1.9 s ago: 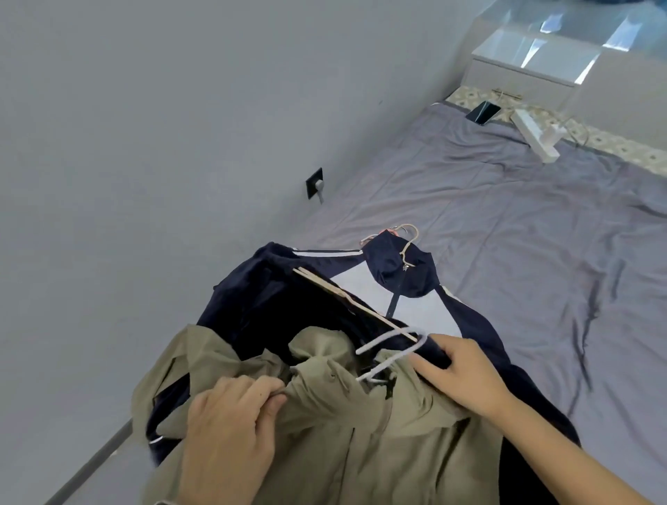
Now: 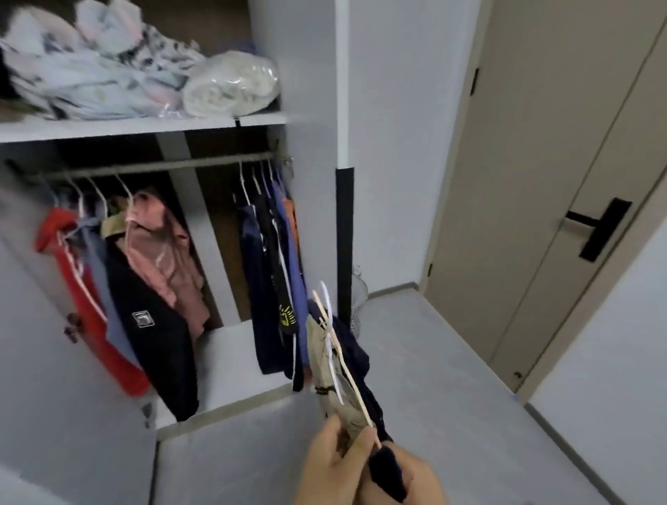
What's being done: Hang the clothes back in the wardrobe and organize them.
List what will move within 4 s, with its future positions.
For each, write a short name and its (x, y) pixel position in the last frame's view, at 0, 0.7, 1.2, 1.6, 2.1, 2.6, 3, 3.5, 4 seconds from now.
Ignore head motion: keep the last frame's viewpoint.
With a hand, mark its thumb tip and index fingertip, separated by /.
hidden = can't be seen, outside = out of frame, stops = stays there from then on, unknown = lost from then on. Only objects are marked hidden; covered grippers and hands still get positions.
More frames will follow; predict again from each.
khaki garment on white hanger: (331, 380) (46, 346) (118, 256) (134, 214) (132, 206) (138, 223) (137, 229) (129, 211) (129, 211)
dark navy garment on cream hanger: (356, 370) (173, 349) (183, 275) (186, 237) (195, 228) (192, 230) (190, 228) (177, 228) (178, 225)
salmon pink shirt: (162, 255) (162, 255) (162, 255) (162, 255) (162, 255) (162, 255) (162, 255) (163, 241) (139, 239)
black jacket with tan collar: (151, 323) (151, 323) (151, 323) (151, 323) (151, 323) (151, 323) (151, 323) (138, 264) (121, 273)
left hand: (371, 429)/(372, 417) (90, 345)/(104, 359) (127, 282)/(140, 281) (144, 240)/(152, 236) (150, 200)/(157, 208) (142, 213)/(144, 213) (144, 212)/(149, 218) (137, 222)/(131, 221) (118, 217)/(107, 223)
right hand: (381, 463)/(372, 458) (178, 344)/(182, 357) (189, 275)/(189, 277) (184, 235)/(182, 227) (192, 218)/(188, 210) (192, 213)/(191, 216) (189, 210)/(189, 213) (172, 208)/(171, 211) (175, 201)/(177, 207)

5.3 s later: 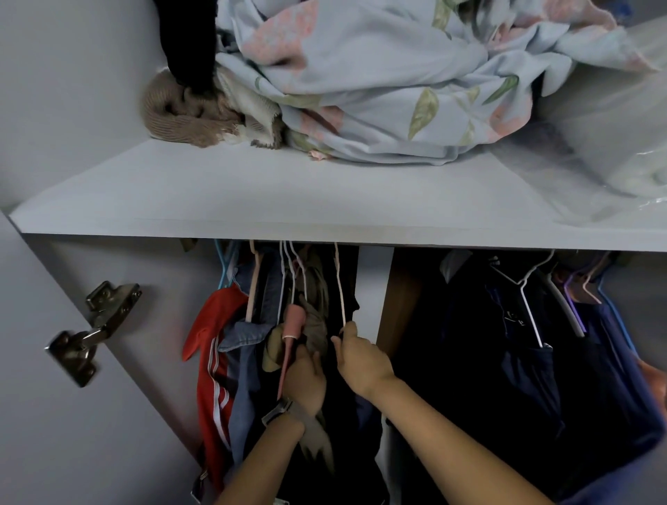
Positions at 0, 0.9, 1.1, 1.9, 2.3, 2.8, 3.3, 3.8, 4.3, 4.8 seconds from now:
dark navy garment on cream hanger: (354, 411) (354, 383) (354, 383) (354, 383) (354, 383) (354, 383) hidden hidden hidden hidden
blue denim shirt: (245, 375) (229, 374) (249, 303) hidden hidden hidden hidden hidden hidden hidden
red jacket with white stripes: (213, 375) (197, 336) (209, 344) hidden hidden hidden hidden hidden hidden hidden
bunch of dark and blue clothes on hangers: (547, 385) (547, 385) (547, 385) (532, 413) (515, 422) (501, 408) (501, 408) hidden hidden hidden
left hand: (316, 351)/(314, 349) (222, 346)/(208, 357) (277, 333)/(244, 327) (552, 327)/(517, 294) (554, 339)/(543, 309) (559, 430)/(564, 410) unknown
right hand: (333, 334)/(343, 335) (405, 373)/(413, 345) (420, 373)/(419, 347) (569, 328)/(573, 336) (588, 338)/(595, 352) outside/(620, 490) unknown

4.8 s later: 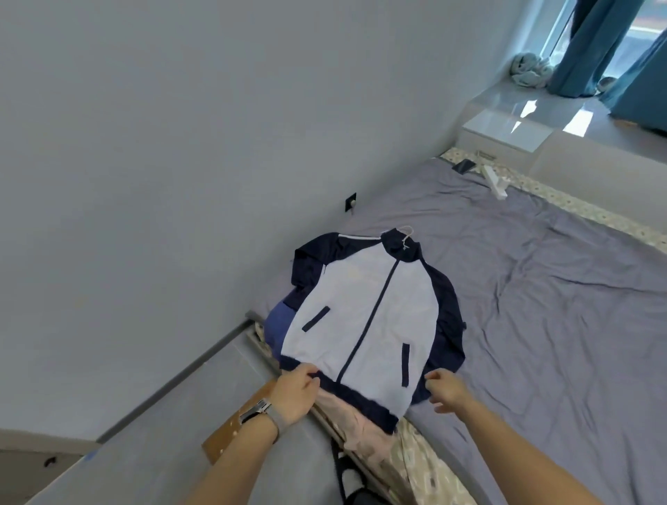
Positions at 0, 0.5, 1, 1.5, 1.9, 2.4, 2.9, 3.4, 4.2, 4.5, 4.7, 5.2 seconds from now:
navy and white zip jacket: (370, 318) (370, 318) (376, 316) (372, 315) (370, 310) (369, 317) (360, 313) (301, 385) outside outside hidden hidden
pale pink top on white hanger: (360, 429) (360, 429) (360, 429) (360, 429) (360, 429) (365, 285) (407, 331) (369, 325) outside hidden hidden hidden
left hand: (315, 377)/(319, 369) (342, 281)/(342, 274) (347, 273)/(344, 263) (344, 264)/(341, 253) (359, 247)/(349, 261) (358, 259)/(351, 268) (351, 260)/(348, 253) (238, 364)/(236, 348) unknown
right hand: (434, 388)/(426, 387) (421, 304)/(428, 297) (421, 274)/(436, 266) (400, 266)/(408, 274) (401, 262)/(404, 270) (408, 268)/(407, 269) (381, 283)/(401, 283) (284, 346)/(315, 339) outside unknown

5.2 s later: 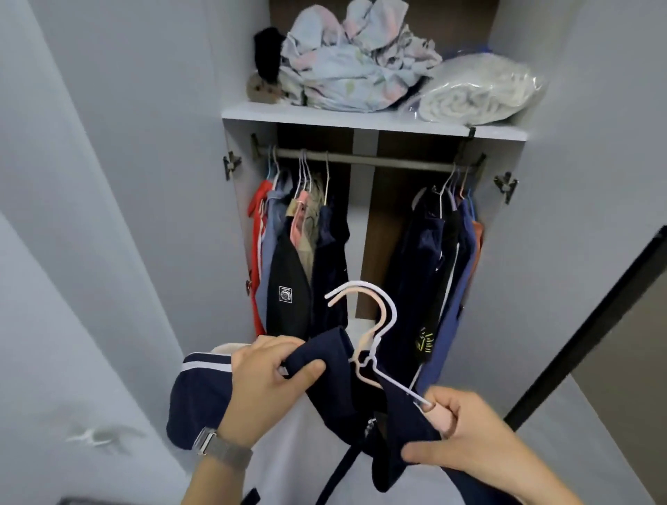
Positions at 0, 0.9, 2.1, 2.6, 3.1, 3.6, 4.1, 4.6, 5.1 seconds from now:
navy and white zip jacket: (339, 437) (349, 286) (357, 237) (334, 231) (339, 234) (340, 225) (340, 232) (345, 230) hidden
pale pink top on white hanger: (438, 419) (327, 222) (370, 188) (353, 239) (348, 243) (356, 236) (355, 240) (363, 248) hidden
left hand: (316, 358)/(313, 367) (346, 240)/(339, 240) (355, 210)/(353, 200) (333, 205)/(330, 202) (341, 204)/(340, 206) (338, 214)/(336, 217) (340, 231)/(334, 226) (399, 294)/(404, 290) (499, 456)/(524, 465)
right hand: (401, 468)/(430, 440) (372, 265)/(380, 272) (365, 196)/(359, 202) (339, 187)/(340, 199) (345, 190)/(341, 198) (362, 203)/(357, 207) (351, 225)/(369, 215) (419, 334)/(423, 331) outside

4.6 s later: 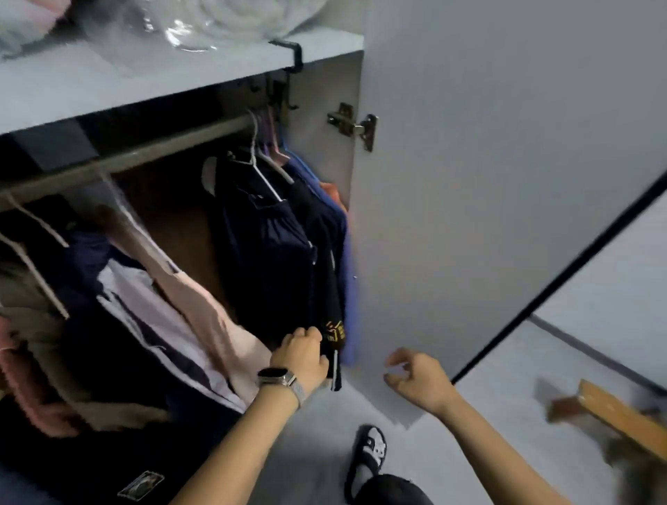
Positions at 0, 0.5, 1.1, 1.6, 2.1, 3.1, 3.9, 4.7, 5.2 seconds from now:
left hand: (324, 350)/(319, 335) (553, 438)/(559, 419) outside outside outside outside outside outside outside
right hand: (385, 379)/(384, 368) outside outside outside outside outside outside outside outside

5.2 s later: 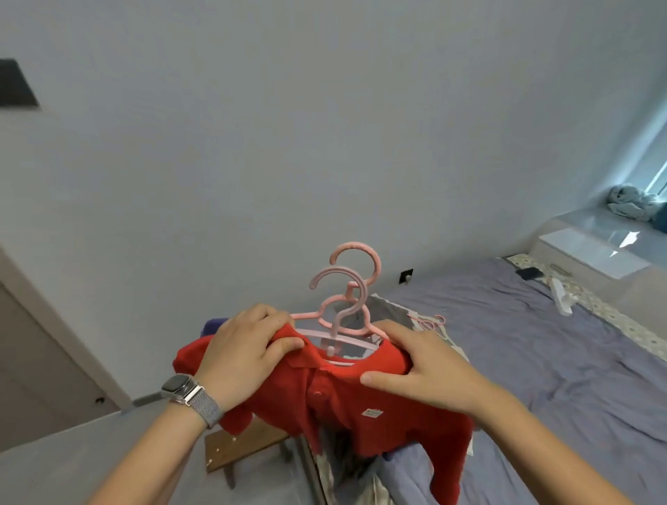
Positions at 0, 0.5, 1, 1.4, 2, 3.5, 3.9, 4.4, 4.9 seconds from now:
red polo shirt: (344, 401) outside hidden hidden hidden hidden hidden hidden hidden
blue top on pink hanger: (217, 328) outside hidden hidden hidden hidden hidden hidden hidden
right hand: (363, 371)/(360, 336) outside unknown

